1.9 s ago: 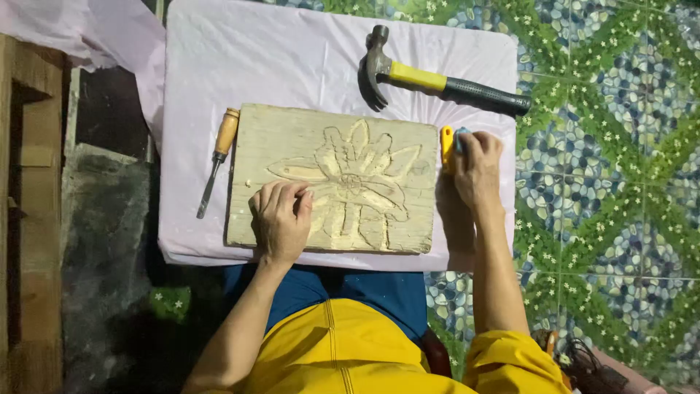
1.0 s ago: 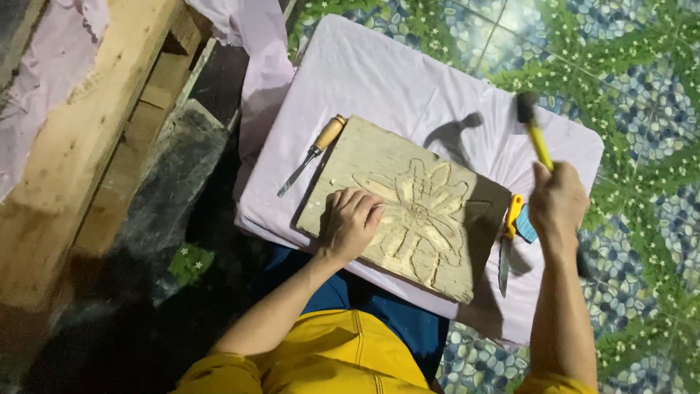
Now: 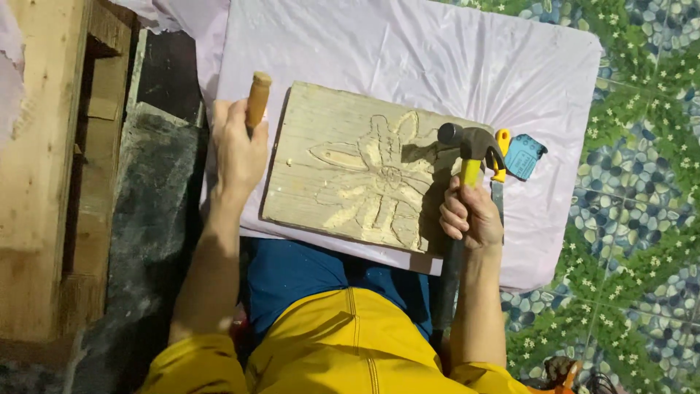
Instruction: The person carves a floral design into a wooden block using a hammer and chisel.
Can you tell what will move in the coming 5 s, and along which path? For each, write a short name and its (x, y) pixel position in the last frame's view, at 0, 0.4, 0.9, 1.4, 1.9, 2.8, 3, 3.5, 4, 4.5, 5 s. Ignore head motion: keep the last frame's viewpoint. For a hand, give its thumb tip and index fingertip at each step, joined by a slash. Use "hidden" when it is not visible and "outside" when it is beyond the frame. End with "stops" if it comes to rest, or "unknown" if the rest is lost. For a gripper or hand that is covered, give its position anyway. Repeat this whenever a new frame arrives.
claw hammer with yellow and black handle: (466, 202) (500, 222) (571, 317) (559, 288) (530, 236) (511, 211) (517, 212) (511, 232) (516, 244) (511, 246) (527, 260)
wooden-handled chisel: (252, 123) (448, 215) (467, 237) (456, 186) (432, 161) (419, 171) (418, 173) (416, 178) (410, 178) (407, 181) (429, 201)
left hand: (267, 123)/(253, 107) (462, 230)/(472, 200) (480, 255)/(499, 233) (470, 198)/(485, 188) (453, 169)/(452, 142) (447, 183)/(437, 168) (454, 180)/(442, 168) (451, 185)/(442, 177) (439, 181)/(426, 178) (437, 185)/(424, 183) (459, 209)/(436, 207)
right hand: (466, 187)/(455, 185) (512, 213)/(491, 211) (583, 315)/(564, 309) (554, 269)/(541, 266) (525, 221)/(514, 214) (498, 197)/(487, 190) (505, 196)/(496, 186) (502, 219)/(492, 214) (507, 232)/(498, 223) (497, 233)/(490, 227) (519, 243)/(513, 237)

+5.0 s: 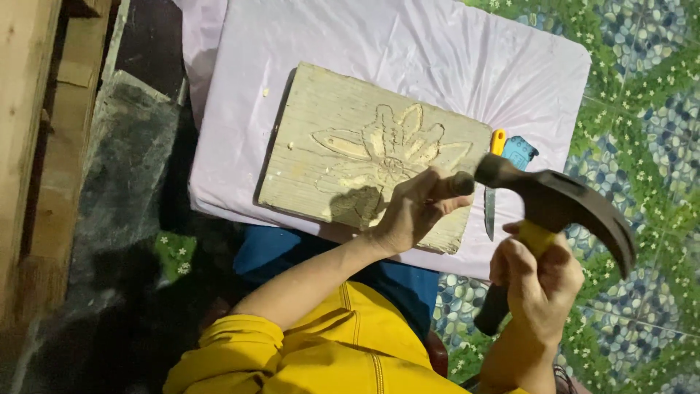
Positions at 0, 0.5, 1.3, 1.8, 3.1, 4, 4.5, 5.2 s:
claw hammer with yellow and black handle: (525, 254) (531, 261) (552, 281) (537, 292) (518, 210) (469, 196) (486, 132) (534, 142)
wooden-handled chisel: (431, 195) (439, 196) (453, 224) (452, 221) (425, 172) (258, 131) (382, 122) (435, 121)
wooden block with floral carving: (374, 158) (374, 158) (374, 158) (374, 158) (374, 158) (368, 145) (370, 129) (370, 129)
left hand: (459, 203)/(436, 201) (425, 192)/(450, 206) (471, 233)/(477, 216) (470, 223)/(466, 223) (450, 182)/(442, 173) (277, 131)/(263, 123) (398, 140)/(397, 124) (462, 129)/(456, 114)
right hand: (515, 238)/(508, 233) (519, 244)/(510, 244) (543, 266)/(531, 261) (528, 279)/(521, 273) (498, 192)/(494, 204) (459, 163)/(460, 164) (475, 105)/(471, 112) (521, 113)/(519, 123)

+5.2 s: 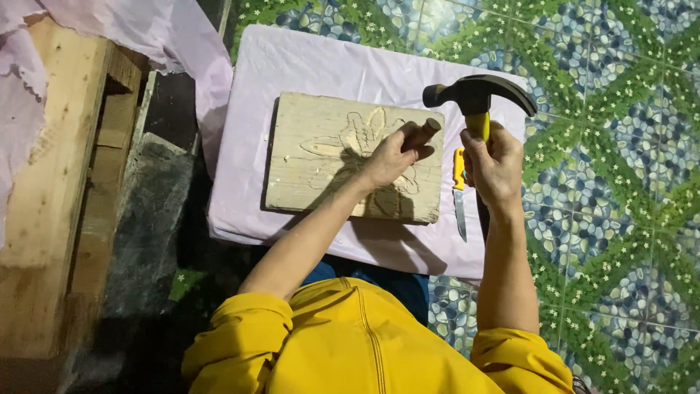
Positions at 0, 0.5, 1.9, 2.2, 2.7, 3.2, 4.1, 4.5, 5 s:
claw hammer with yellow and black handle: (481, 153) (485, 161) (488, 188) (486, 193) (492, 200) (495, 201) (494, 200) (492, 204) (490, 205)
wooden-handled chisel: (407, 146) (414, 149) (411, 148) (411, 154) (420, 158) (414, 151) (419, 158) (422, 161) (422, 166)
left hand: (430, 150)/(424, 139) (434, 151)/(431, 143) (433, 156)/(433, 145) (433, 166)/(433, 154) (446, 167)/(444, 152) (443, 160)/(440, 146) (444, 169)/(443, 152) (441, 171)/(441, 155) (439, 176)/(440, 158)
right hand: (467, 132)/(467, 140) (473, 142)/(474, 151) (482, 160)/(478, 168) (479, 169)/(477, 177) (488, 176)/(486, 185) (493, 172)/(489, 184) (492, 175)/(489, 184) (488, 177)/(486, 190) (486, 175)/(484, 188)

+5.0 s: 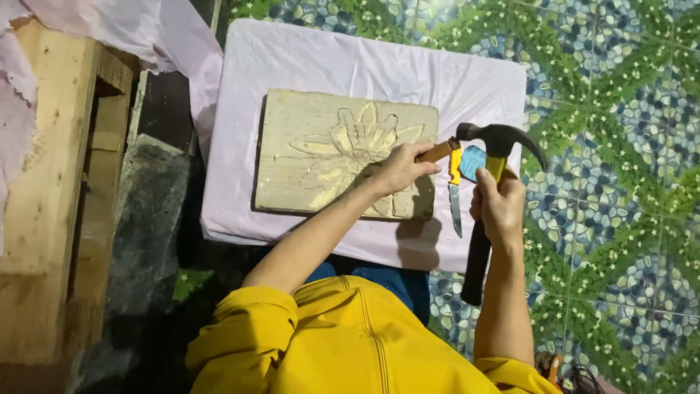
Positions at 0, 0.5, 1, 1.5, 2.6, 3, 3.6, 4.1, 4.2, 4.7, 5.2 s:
claw hammer with yellow and black handle: (489, 199) (485, 196) (486, 194) (489, 196) (492, 190) (493, 197) (495, 194) (491, 199) (492, 199) (470, 204) (454, 201)
wooden-handled chisel: (420, 160) (411, 146) (412, 150) (417, 156) (416, 154) (414, 147) (417, 155) (414, 146) (402, 136) (372, 137) (357, 153)
left hand: (437, 169)/(438, 151) (436, 152)/(437, 129) (441, 158)/(441, 136) (438, 169)/(440, 147) (438, 167)/(438, 144) (439, 158)/(439, 133) (441, 169)/(442, 144) (437, 160)/(436, 138) (428, 138)/(426, 124) (393, 137)/(384, 122) (376, 152)/(375, 141)
right hand: (485, 168)/(483, 182) (480, 168)/(478, 179) (479, 165)/(479, 178) (483, 166)/(483, 177) (493, 162)/(489, 173) (491, 168)/(488, 176) (494, 165)/(490, 173) (492, 171)/(489, 178) (490, 171)/(489, 177) (462, 180)/(458, 176) (442, 183)/(436, 178)

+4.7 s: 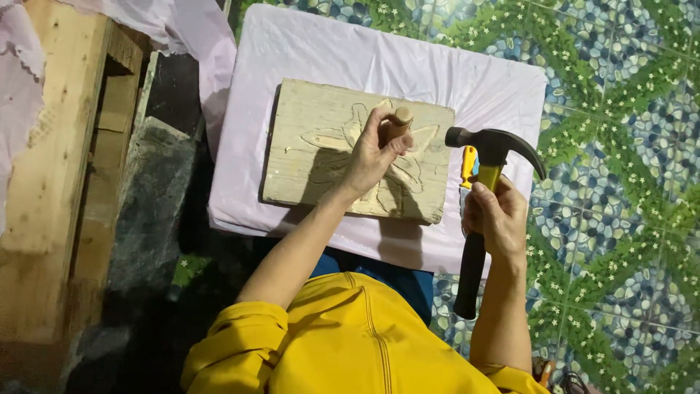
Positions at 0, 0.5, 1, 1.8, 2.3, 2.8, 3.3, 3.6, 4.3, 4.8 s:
claw hammer with yellow and black handle: (482, 208) (467, 204) (461, 197) (398, 184) (388, 178) (392, 175) (378, 177) (372, 173) (381, 177) (369, 165)
wooden-handled chisel: (388, 134) (372, 149) (357, 172) (340, 175) (325, 174) (334, 172) (327, 172) (325, 168) (335, 169) (338, 163)
left hand: (410, 135)/(401, 120) (392, 150)/(390, 139) (385, 177)/(373, 176) (354, 171)/(350, 172) (343, 160)/(344, 167) (345, 165)/(327, 157) (339, 159)/(336, 162) (336, 162)/(329, 158) (343, 164)/(340, 166) (351, 162)/(344, 160)
right hand: (476, 184)/(472, 180) (457, 185)/(451, 180) (435, 186)/(436, 183) (365, 185)/(364, 176) (349, 179)/(352, 171) (363, 177)/(367, 170) (350, 175)/(351, 170) (342, 170)/(344, 165) (354, 174)/(356, 172) (344, 173)/(349, 170)

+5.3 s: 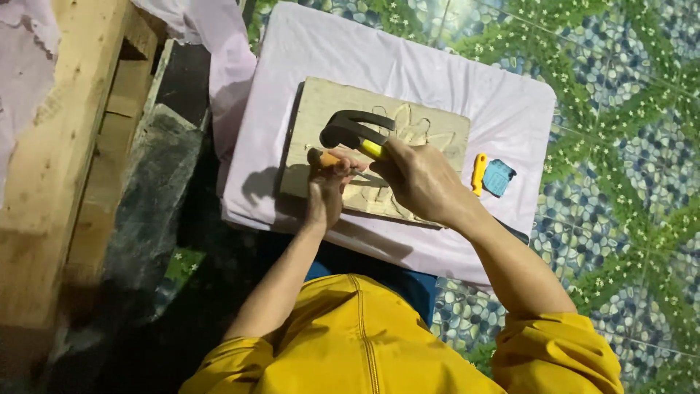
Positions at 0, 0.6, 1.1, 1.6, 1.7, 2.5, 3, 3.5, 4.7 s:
claw hammer with yellow and black handle: (405, 167) (388, 173) (394, 165) (401, 167) (403, 168) (415, 186) (404, 184) stops
wooden-handled chisel: (341, 165) (340, 166) (332, 163) (351, 169) (354, 172) (358, 176) (349, 174) (337, 172) (341, 168)
left hand: (349, 160)/(334, 155) (362, 158)/(347, 157) (333, 153)/(329, 153) (346, 161)/(354, 167) (364, 167)/(365, 171) (369, 175)/(363, 170) (359, 168)/(349, 162) (349, 162)/(336, 155) (345, 169)/(334, 165)
right hand: (382, 167)/(385, 168) (355, 167)/(357, 165) (372, 162)/(372, 161) (378, 169)/(379, 164) (379, 169)/(382, 165) (389, 182)/(381, 165) (379, 178)/(374, 167) (375, 183)/(378, 174) (374, 179)/(375, 173)

